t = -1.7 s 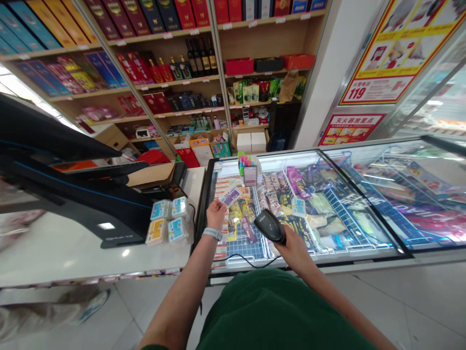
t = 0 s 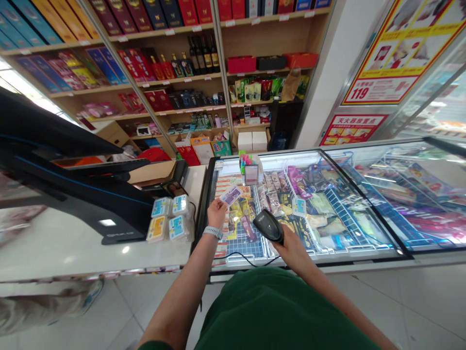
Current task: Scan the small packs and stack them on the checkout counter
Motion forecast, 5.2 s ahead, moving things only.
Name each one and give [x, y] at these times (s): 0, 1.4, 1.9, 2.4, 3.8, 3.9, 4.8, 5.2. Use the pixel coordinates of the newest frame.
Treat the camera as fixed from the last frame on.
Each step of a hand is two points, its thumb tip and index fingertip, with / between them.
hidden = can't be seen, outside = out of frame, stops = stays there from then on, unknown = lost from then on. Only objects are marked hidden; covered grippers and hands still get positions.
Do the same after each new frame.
black handheld barcode scanner: [269, 227] [274, 228] [287, 230] [300, 234] [298, 231] [298, 231] [289, 231] [285, 227]
small purple-label pack: [232, 195] [242, 204] [269, 209] hidden [300, 206] stops
left hand: [229, 203]/[226, 200] [241, 211]/[234, 206] [266, 213]/[262, 214] unknown
right hand: [275, 240]/[273, 231] [279, 240]/[277, 230] [291, 243]/[290, 235] [304, 247]/[303, 240] [303, 243]/[302, 235] [302, 243]/[301, 234] [296, 243]/[293, 235] [290, 238]/[288, 231]

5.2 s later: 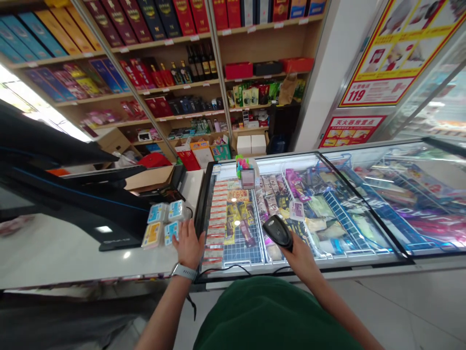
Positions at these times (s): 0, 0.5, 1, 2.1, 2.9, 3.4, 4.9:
black handheld barcode scanner: [278, 232] [275, 229] [266, 241] [269, 275] [261, 272] [254, 272] [251, 264]
small blue-label pack: [172, 232] [172, 232] [172, 230] [226, 239] [235, 239] [235, 238] [239, 215]
left hand: [201, 232]/[192, 220] [185, 238]/[177, 229] [176, 239]/[176, 230] [216, 240]/[220, 234] [227, 242]/[231, 226] [230, 243]/[231, 237] [233, 221]/[234, 215]
right hand: [283, 244]/[281, 236] [278, 240]/[279, 234] [266, 254]/[269, 248] [261, 289]/[269, 278] [253, 288]/[258, 276] [248, 287]/[254, 274] [245, 282]/[251, 269]

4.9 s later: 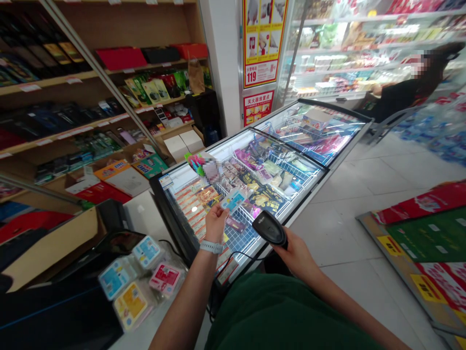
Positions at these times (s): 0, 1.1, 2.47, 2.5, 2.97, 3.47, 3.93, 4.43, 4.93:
black handheld barcode scanner: [269, 228] [268, 231] [266, 232] [266, 232] [263, 222] [258, 224] [266, 221] [268, 218] [272, 216]
small blue-label pack: [234, 200] [230, 201] [229, 201] [229, 201] [228, 200] [229, 203] [246, 191] [252, 184] [251, 183]
left hand: [232, 208]/[227, 205] [227, 209]/[222, 207] [226, 209]/[221, 206] [226, 209]/[221, 206] [224, 208]/[220, 207] [232, 211]/[226, 210] [248, 193]/[245, 195] [254, 189]/[253, 189] unknown
right hand: [275, 243]/[271, 232] [275, 245]/[272, 236] [273, 245]/[269, 234] [273, 245]/[269, 234] [274, 235]/[267, 227] [271, 234]/[261, 223] [276, 231]/[270, 221] [278, 228]/[271, 219] [281, 227]/[275, 218]

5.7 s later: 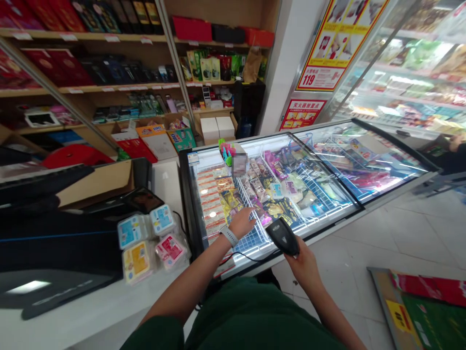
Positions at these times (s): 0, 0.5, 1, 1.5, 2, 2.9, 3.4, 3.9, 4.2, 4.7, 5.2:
black handheld barcode scanner: [282, 236] [275, 240] [275, 239] [275, 240] [276, 240] [276, 240] [276, 240] [276, 240] [276, 238] [272, 230] [268, 231]
small blue-label pack: [162, 219] [162, 219] [162, 219] [172, 214] [184, 212] [208, 210] [214, 211] [216, 207] [216, 202] [221, 197] [222, 195]
left hand: [255, 220]/[256, 209] [196, 222]/[192, 207] [175, 219]/[162, 210] [175, 221]/[165, 207] [190, 219]/[174, 205] [210, 218]/[205, 203] [217, 223]/[206, 202] [216, 218]/[209, 210] [215, 213]/[209, 205] [219, 208]/[212, 198] [220, 206]/[215, 198]
right hand: [288, 250]/[286, 239] [282, 253]/[279, 241] [281, 253]/[279, 240] [283, 254]/[280, 240] [283, 255]/[281, 241] [283, 254]/[280, 244] [283, 255]/[280, 242] [284, 255]/[279, 242] [284, 252]/[280, 238] [281, 245]/[277, 230] [279, 247]/[273, 230]

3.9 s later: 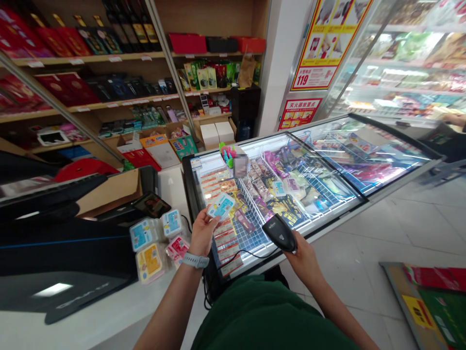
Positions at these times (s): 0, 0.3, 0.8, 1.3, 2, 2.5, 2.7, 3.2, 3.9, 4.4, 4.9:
black handheld barcode scanner: [280, 233] [280, 232] [276, 224] [272, 225] [267, 228] stops
small blue-label pack: [221, 206] [221, 202] [226, 196] stops
left hand: [221, 216]/[214, 209] [220, 211]/[214, 204] [223, 206]/[217, 198] [224, 205]/[219, 198] [225, 206]/[220, 199] stops
right hand: [288, 247]/[283, 235] [288, 244]/[284, 232] [285, 238]/[280, 223] [283, 240]/[277, 224] [280, 242]/[272, 226] stops

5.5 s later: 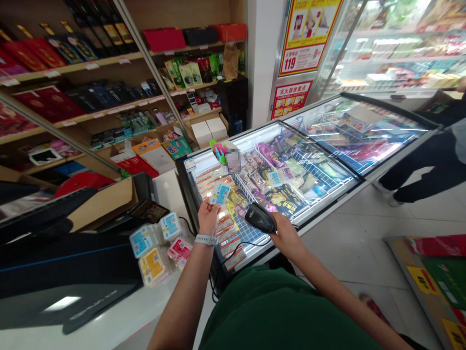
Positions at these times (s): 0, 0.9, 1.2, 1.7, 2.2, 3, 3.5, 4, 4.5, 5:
black handheld barcode scanner: [260, 219] [266, 219] [271, 219] [280, 218] [286, 215] [286, 214] [286, 213] [285, 215] [282, 218] [278, 222]
small blue-label pack: [220, 193] [234, 197] [244, 192] [263, 183] [275, 177] stops
left hand: [220, 203]/[215, 200] [234, 204]/[235, 202] [242, 199]/[242, 199] [263, 188]/[259, 189] [275, 182]/[270, 182] [275, 181]/[274, 180] [270, 184]/[268, 185] [262, 192]/[261, 194] [255, 205]/[255, 202] [243, 221]/[242, 212]
right hand: [274, 231]/[266, 219] [278, 232]/[270, 219] [283, 232]/[275, 220] [291, 231]/[285, 220] [296, 229]/[291, 219] [296, 227]/[291, 217] [295, 226]/[290, 215] [294, 228]/[288, 217] [290, 230]/[285, 219] [288, 235]/[282, 222]

